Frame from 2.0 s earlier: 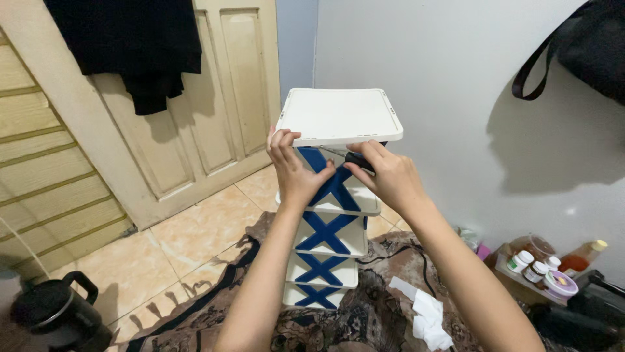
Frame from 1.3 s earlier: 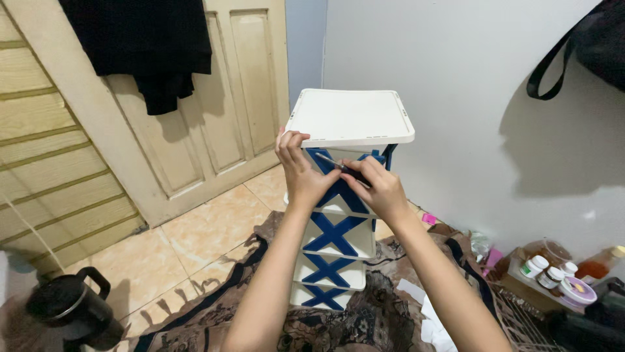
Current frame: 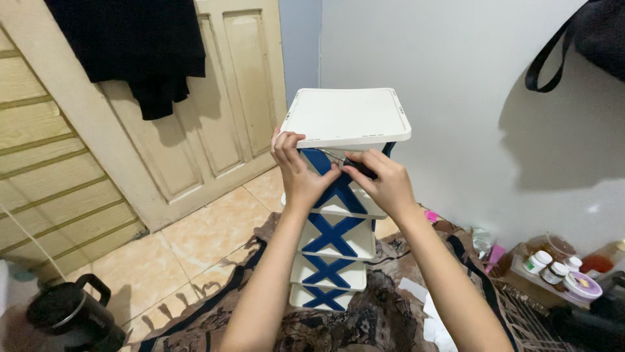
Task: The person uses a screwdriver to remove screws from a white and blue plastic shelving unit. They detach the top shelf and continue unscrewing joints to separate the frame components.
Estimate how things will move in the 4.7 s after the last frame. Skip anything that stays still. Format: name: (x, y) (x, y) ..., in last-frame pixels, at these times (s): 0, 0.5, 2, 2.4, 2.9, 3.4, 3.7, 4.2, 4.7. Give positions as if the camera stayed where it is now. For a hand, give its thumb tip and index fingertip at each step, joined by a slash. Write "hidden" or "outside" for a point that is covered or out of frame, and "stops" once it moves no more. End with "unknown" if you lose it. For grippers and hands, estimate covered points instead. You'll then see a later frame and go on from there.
white and blue plastic shelving unit: (337, 197) (336, 197) (331, 216) (325, 204) (330, 217) (333, 215) stops
black-handled screwdriver: (349, 162) (340, 163) (406, 166) (401, 164) (424, 184) (416, 182) (409, 186) (408, 186) (404, 187)
left hand: (335, 161)/(300, 135) (339, 161)/(300, 135) (389, 253)/(336, 230) (398, 221)/(365, 184) (344, 171)/(314, 151) (350, 167)/(319, 146) stops
right hand: (346, 169)/(350, 155) (335, 167)/(341, 155) (388, 171)/(388, 169) (389, 168)/(392, 174) (427, 197)/(432, 178) (419, 196)/(423, 179) (411, 199)/(416, 183) (411, 200)/(416, 185) (404, 199)/(410, 186)

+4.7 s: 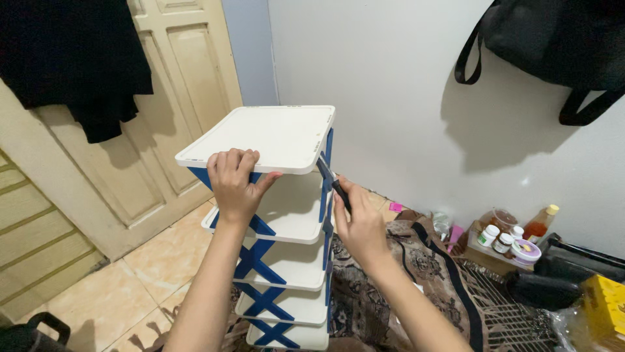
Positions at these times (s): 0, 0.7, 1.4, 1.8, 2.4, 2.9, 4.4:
white and blue plastic shelving unit: (277, 218) (276, 218) (277, 218) (274, 220) (271, 221) (317, 214) (335, 201)
black-handled screwdriver: (336, 185) (331, 189) (331, 193) (352, 185) (333, 197) (392, 202) (389, 204)
left hand: (283, 172)/(255, 156) (284, 173)/(254, 156) (283, 173)/(254, 157) (279, 173)/(250, 155) (179, 224)/(171, 215) (256, 204)/(254, 194) (305, 188)/(288, 175)
right hand: (337, 196)/(341, 183) (332, 201)/(336, 183) (332, 201)/(334, 189) (327, 193)/(342, 198) (316, 214)/(327, 198) (370, 213)/(377, 200) (363, 217)/(389, 196)

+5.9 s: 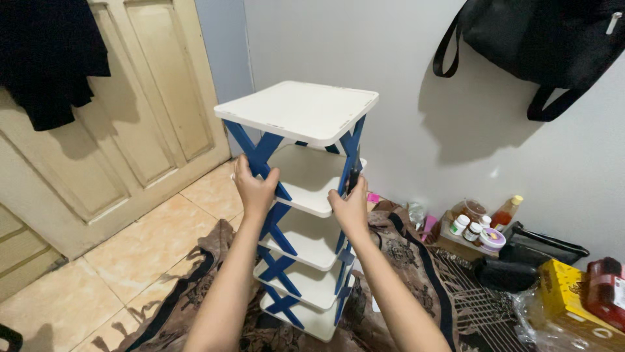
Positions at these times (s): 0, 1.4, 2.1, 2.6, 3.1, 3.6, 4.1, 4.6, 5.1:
white and blue plastic shelving unit: (304, 200) (329, 198) (329, 202) (323, 201) (318, 203) (309, 202) stops
black-handled screwdriver: (354, 173) (389, 209) (355, 184) (347, 184) (344, 184) (318, 175) (307, 173) stops
left hand: (274, 168)/(256, 159) (300, 176)/(287, 161) (300, 174)/(270, 134) (294, 157)/(268, 118) (284, 157)/(280, 121) (275, 157)/(267, 121) (273, 157)/(264, 123) stops
right hand: (331, 192)/(349, 178) (359, 216)/(387, 197) (358, 197)/(368, 185) (353, 196)/(360, 186) (349, 196)/(356, 184) (324, 187)/(330, 178) (315, 188)/(320, 181) stops

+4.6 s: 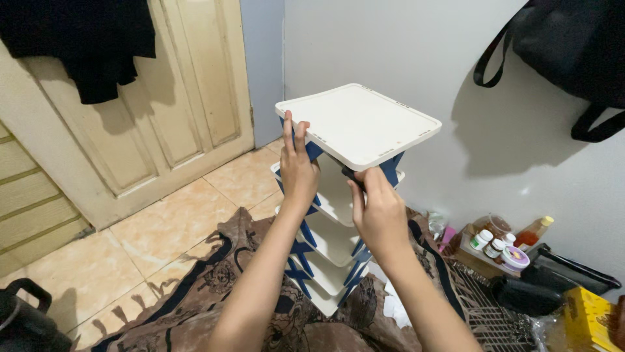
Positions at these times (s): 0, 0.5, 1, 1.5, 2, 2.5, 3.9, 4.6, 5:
left hand: (306, 156)/(303, 121) (307, 156)/(302, 122) (313, 159)/(304, 122) (300, 138)/(294, 117) (298, 130)/(300, 118) (299, 131)/(298, 118) (309, 141)/(299, 119) (312, 139)/(300, 121) (313, 134)/(300, 123)
right hand: (354, 187)/(363, 184) (351, 187)/(359, 184) (353, 188)/(362, 186) (355, 187)/(365, 184) (355, 185)/(363, 180) (352, 188)/(361, 185) (358, 191)/(368, 187) (352, 187)/(364, 185) (334, 186)/(347, 185)

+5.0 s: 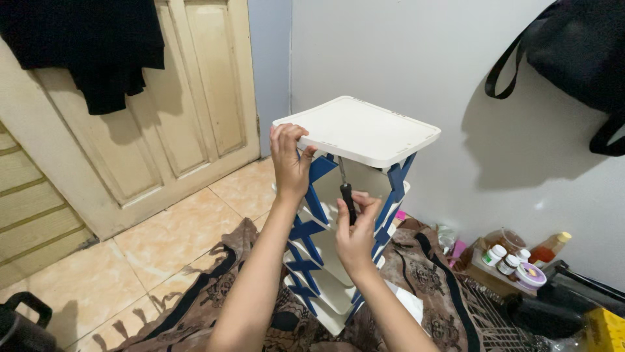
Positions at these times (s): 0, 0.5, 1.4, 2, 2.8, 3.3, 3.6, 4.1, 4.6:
white and blue plastic shelving unit: (337, 210) (341, 212) (341, 212) (340, 210) (343, 212) (347, 212) (331, 208) (326, 209) (322, 207)
black-handled screwdriver: (346, 190) (366, 186) (349, 220) (416, 189) (417, 186) (422, 189) (407, 171) (427, 173) (443, 197)
left hand: (318, 147)/(306, 135) (319, 146)/(307, 133) (286, 146)/(296, 171) (309, 162)/(321, 186) (352, 188)/(355, 175) (331, 213)/(353, 201) (348, 231)/(368, 212) (371, 234)/(360, 200) (377, 170)/(378, 152)
right hand: (340, 200)/(354, 199) (368, 196)/(373, 198) (347, 225)/(358, 222) (390, 193)/(401, 186) (394, 188)/(400, 193) (404, 187)/(406, 188) (394, 173)/(387, 179) (423, 181)/(416, 188) (443, 212)/(449, 183)

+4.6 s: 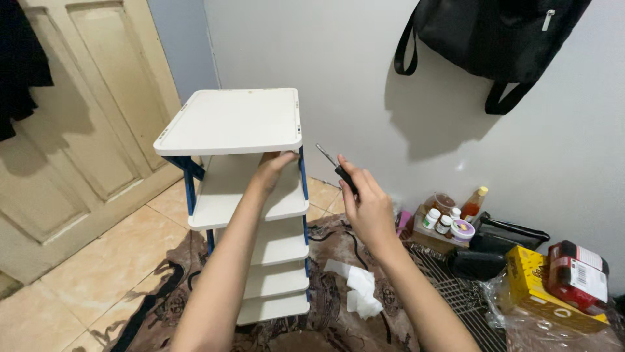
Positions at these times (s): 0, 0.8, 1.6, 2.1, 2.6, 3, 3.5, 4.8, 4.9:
black-handled screwdriver: (339, 169) (312, 169) (323, 170) (321, 167) (318, 172) (330, 172) (344, 173) (290, 156) (291, 157)
left hand: (294, 156)/(296, 140) (271, 159)/(272, 139) (313, 160)/(312, 149) (313, 163)/(309, 148) (313, 164)/(310, 152) (333, 173)/(325, 166) (292, 173)/(298, 155) (205, 166)/(271, 159) (207, 165)/(271, 163)
right hand: (342, 182)/(341, 156) (316, 182)/(313, 154) (327, 186)/(327, 163) (324, 183)/(325, 161) (318, 183)/(320, 166) (319, 175)/(324, 166) (346, 181)/(345, 166) (297, 157)/(290, 150) (297, 158)/(291, 151)

